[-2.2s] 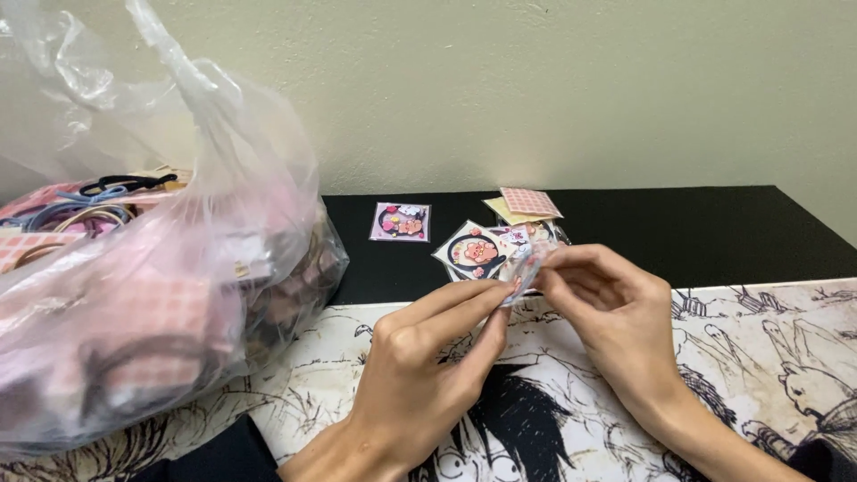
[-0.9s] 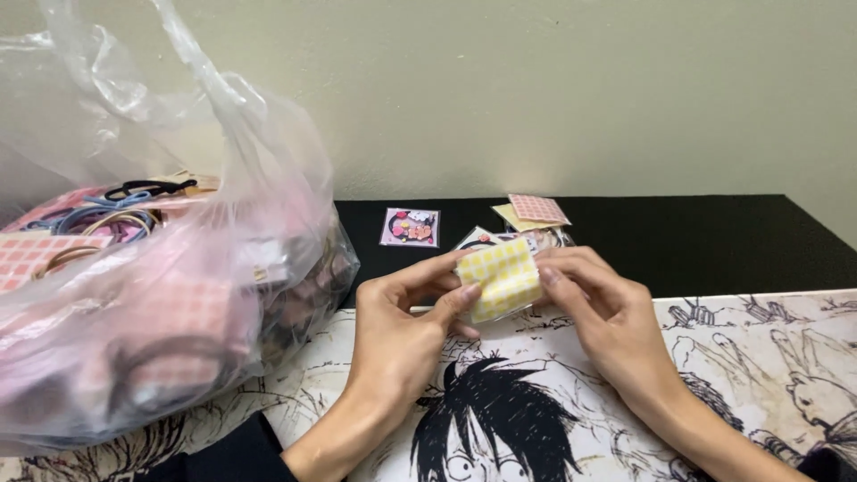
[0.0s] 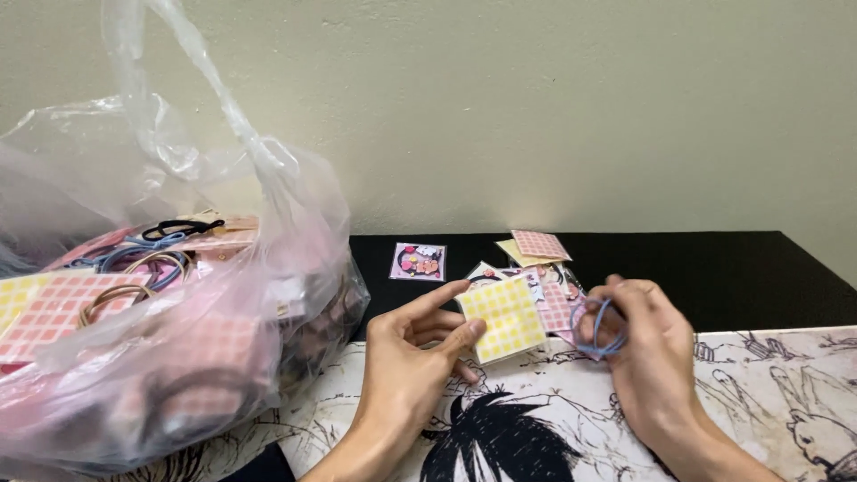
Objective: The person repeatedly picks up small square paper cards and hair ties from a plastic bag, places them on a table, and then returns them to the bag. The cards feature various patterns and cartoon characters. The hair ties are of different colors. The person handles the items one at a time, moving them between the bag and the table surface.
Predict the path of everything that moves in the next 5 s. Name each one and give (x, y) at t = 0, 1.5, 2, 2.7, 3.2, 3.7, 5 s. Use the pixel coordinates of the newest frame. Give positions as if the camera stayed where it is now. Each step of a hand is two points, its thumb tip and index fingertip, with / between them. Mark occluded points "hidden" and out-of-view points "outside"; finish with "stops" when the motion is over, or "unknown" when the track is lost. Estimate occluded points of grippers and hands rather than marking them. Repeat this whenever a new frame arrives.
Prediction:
yellow checkered card: (502, 319) (483, 344) (498, 372) (511, 350) (511, 358) (516, 369) (496, 325)
blue hair tie: (599, 328) (582, 352) (581, 384) (578, 367) (572, 344) (574, 351) (515, 297)
left hand: (486, 327)/(470, 280) (535, 346)/(532, 351) (507, 331)/(520, 333) (506, 323)/(516, 322) (534, 346)/(541, 346) (553, 392)/(531, 405) (504, 321)/(512, 315)
right hand: (617, 287)/(611, 292) (531, 348)/(527, 360) (532, 346)/(530, 359) (546, 325)/(531, 315) (554, 331)/(536, 292) (540, 342)/(525, 315) (532, 325)/(538, 270)

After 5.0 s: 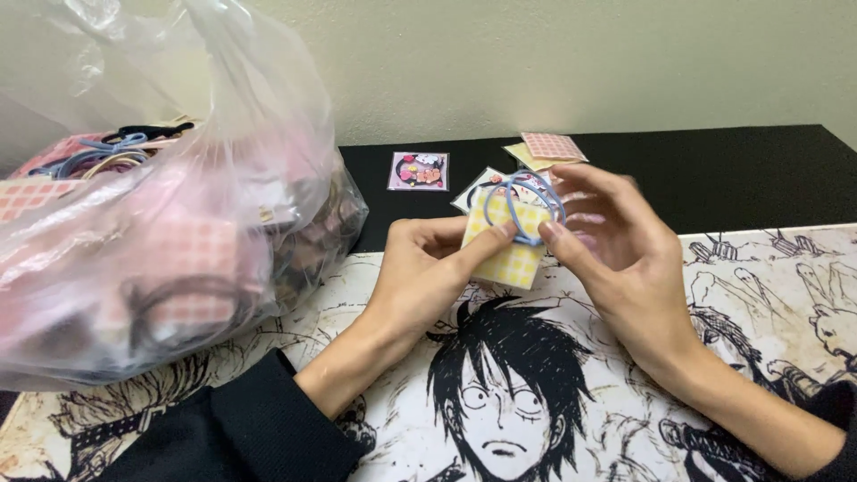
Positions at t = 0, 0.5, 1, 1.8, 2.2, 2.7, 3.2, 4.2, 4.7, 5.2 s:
yellow checkered card: (505, 238) (486, 221) (521, 237) (554, 266) (176, 51) (28, 199) stops
blue hair tie: (525, 209) (499, 182) (530, 207) (554, 249) (147, 48) (192, 165) (223, 247) stops
pink checkered card with cartoon front: hidden hidden hidden hidden hidden hidden (520, 239) (581, 206) (573, 210) (535, 229)
cream packet with flower hair tie: (482, 193) (482, 193) (482, 193) (482, 193) (475, 189) (464, 184) (452, 178) (477, 212) (458, 193) (458, 193)
left hand: (514, 228)/(523, 223) (489, 206)/(499, 206) (493, 199)/(514, 241) (396, 154)/(475, 193) (361, 132)/(378, 213) (405, 154)/(437, 226) (477, 214)/(483, 205) (492, 249)/(457, 194) (513, 267)/(467, 148) (528, 275)/(534, 220)
right hand: (545, 231)/(554, 170) (530, 254)/(509, 208) (585, 209)/(553, 214) (648, 126)/(588, 229) outside (381, 175)/(363, 152) (536, 275)/(523, 229) (624, 205)/(619, 182) (620, 205)/(606, 193) (564, 247)/(541, 225)

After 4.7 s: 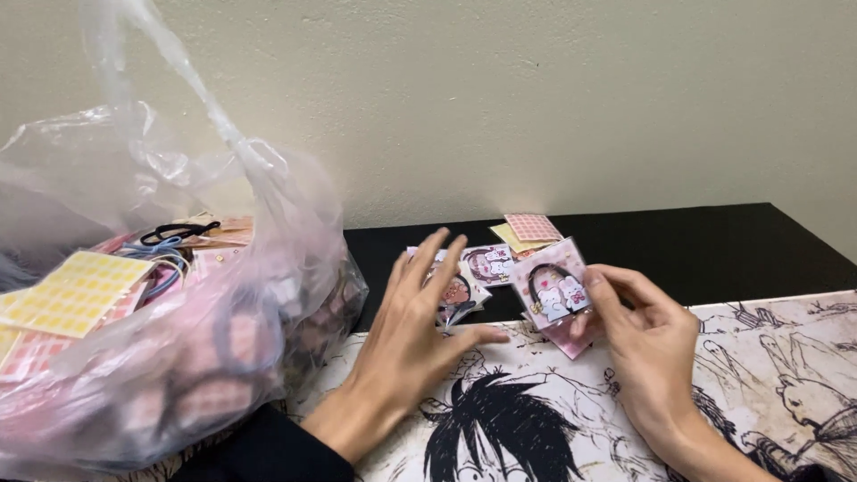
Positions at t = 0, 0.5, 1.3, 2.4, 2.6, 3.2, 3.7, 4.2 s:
pink checkered card with cartoon front: (552, 285) (518, 305) (515, 336) (516, 293) (517, 292) (517, 294) (507, 284) (496, 285)
left hand: (501, 338)/(456, 232) (514, 347)/(517, 297) (529, 348)/(530, 318) (512, 320)/(518, 293) (509, 313)/(516, 290) (503, 313)/(516, 292) (490, 296)/(497, 283) (481, 298)/(474, 273)
right hand: (590, 281)/(579, 269) (543, 322)/(523, 301) (532, 348)/(525, 303) (533, 305)/(535, 257) (533, 302)/(533, 254) (539, 287)/(541, 244) (560, 278)/(575, 255) (541, 291)/(518, 271)

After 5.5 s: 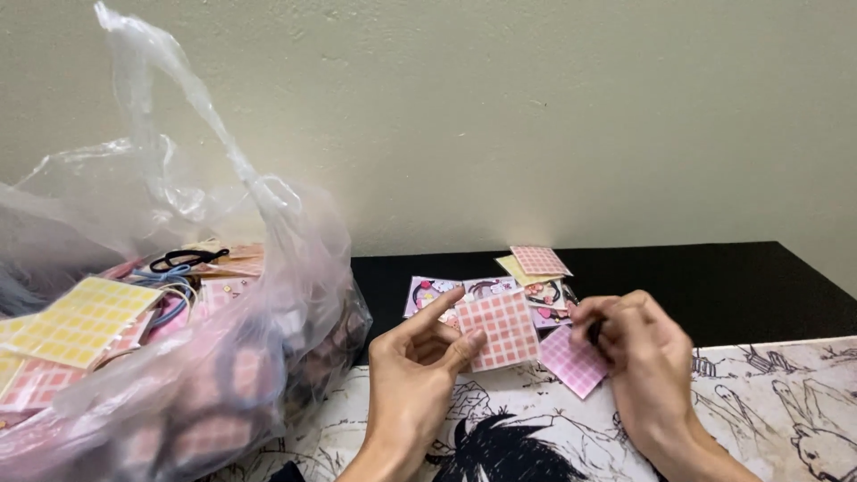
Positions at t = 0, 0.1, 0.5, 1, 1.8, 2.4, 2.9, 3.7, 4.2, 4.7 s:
pink checkered card with cartoon front: (497, 329) (498, 330) (501, 333) (507, 325) (496, 323) (511, 347) (501, 365) (533, 387) (528, 379) (524, 372)
black hair tie: (597, 335) (606, 347) (593, 349) (600, 347) (589, 350) hidden hidden (564, 392) (543, 366) (523, 343)
left hand: (485, 341)/(459, 287) (486, 340)/(460, 285) (488, 343)/(463, 285) (493, 334)/(470, 293) (478, 325)/(478, 327) (520, 373)/(495, 310) (501, 343)/(508, 333) (542, 376)/(548, 389) (555, 426)/(551, 422) (506, 348)/(521, 347)
right hand: (609, 315)/(610, 321) (582, 314)/(591, 322) (545, 336)/(530, 331) (551, 325)/(539, 328) (537, 341)/(528, 339) (543, 332)/(532, 347) (535, 346)/(522, 341) (506, 409)/(516, 343) (532, 457)/(500, 371) (532, 342)/(533, 292)

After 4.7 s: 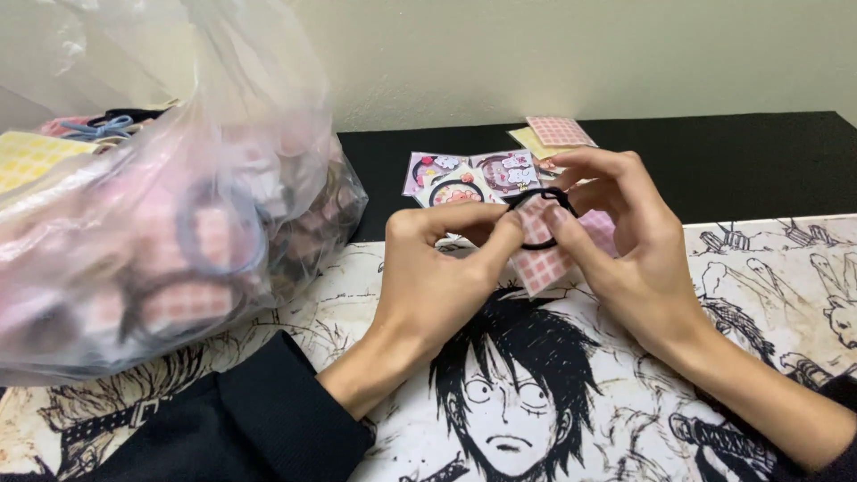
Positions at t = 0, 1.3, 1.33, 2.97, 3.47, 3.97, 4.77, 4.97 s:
pink checkered card with cartoon front: (540, 246) (532, 221) (532, 221) (590, 208) (426, 69) (321, 96) (84, 158) (84, 158)
black hair tie: (538, 218) (527, 193) (527, 193) (585, 197) (442, 103) outside hidden hidden
purple checkered hair tie packet: (596, 232) (596, 232) (596, 232) (596, 232) hidden hidden (574, 245) (578, 236)
left hand: (520, 218)/(537, 219) (499, 194)/(498, 151) (498, 194)/(498, 151) (462, 159)/(472, 122) (409, 63)/(386, 43) (509, 222)/(526, 199) (493, 251)/(473, 190) (496, 251)/(475, 186)
right hand: (550, 214)/(556, 155) (569, 207)/(560, 179) (570, 206)/(559, 179) (658, 175)/(620, 189) (504, 42)/(455, 10) (318, 122)/(286, 118) (546, 271)/(553, 206) (551, 270)/(559, 205)

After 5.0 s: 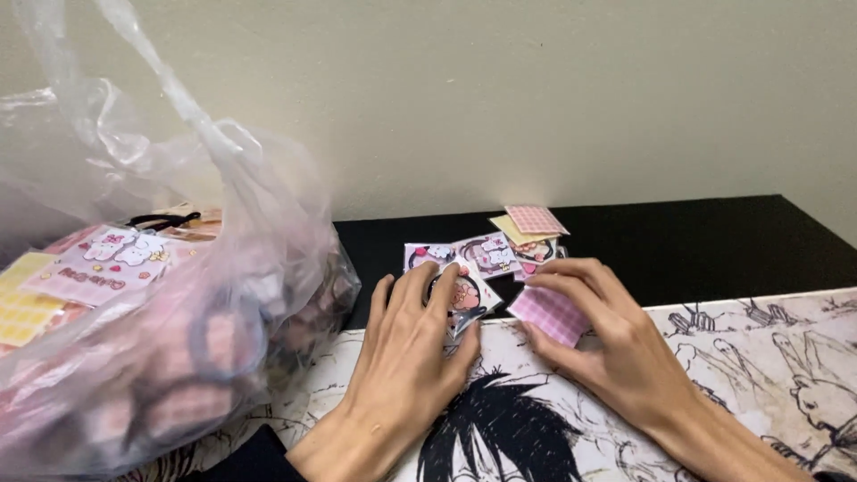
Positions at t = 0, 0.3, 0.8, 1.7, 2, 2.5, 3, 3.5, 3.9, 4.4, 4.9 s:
purple checkered hair tie packet: (549, 313) (532, 303) (518, 307) (526, 327) (524, 328) (528, 328) (534, 329) (525, 340) (525, 337) (522, 330) (522, 318)
left hand: (477, 326)/(455, 266) (512, 354)/(485, 268) (520, 342)/(518, 298) (541, 369)/(533, 294) (536, 369)/(529, 295) (542, 361)/(532, 293) (515, 326)/(515, 297) (507, 322)/(506, 299) (506, 319)/(506, 298) (504, 317)/(507, 278) (507, 324)/(511, 278)
right hand: (528, 344)/(532, 283) (528, 324)/(527, 280) (537, 309)/(531, 276) (539, 302)/(521, 277) (537, 304)/(522, 275) (542, 309)/(529, 271) (536, 310)/(526, 269) (528, 318)/(519, 270) (530, 316)/(519, 270) (528, 318)/(516, 288) (530, 317)/(522, 297)

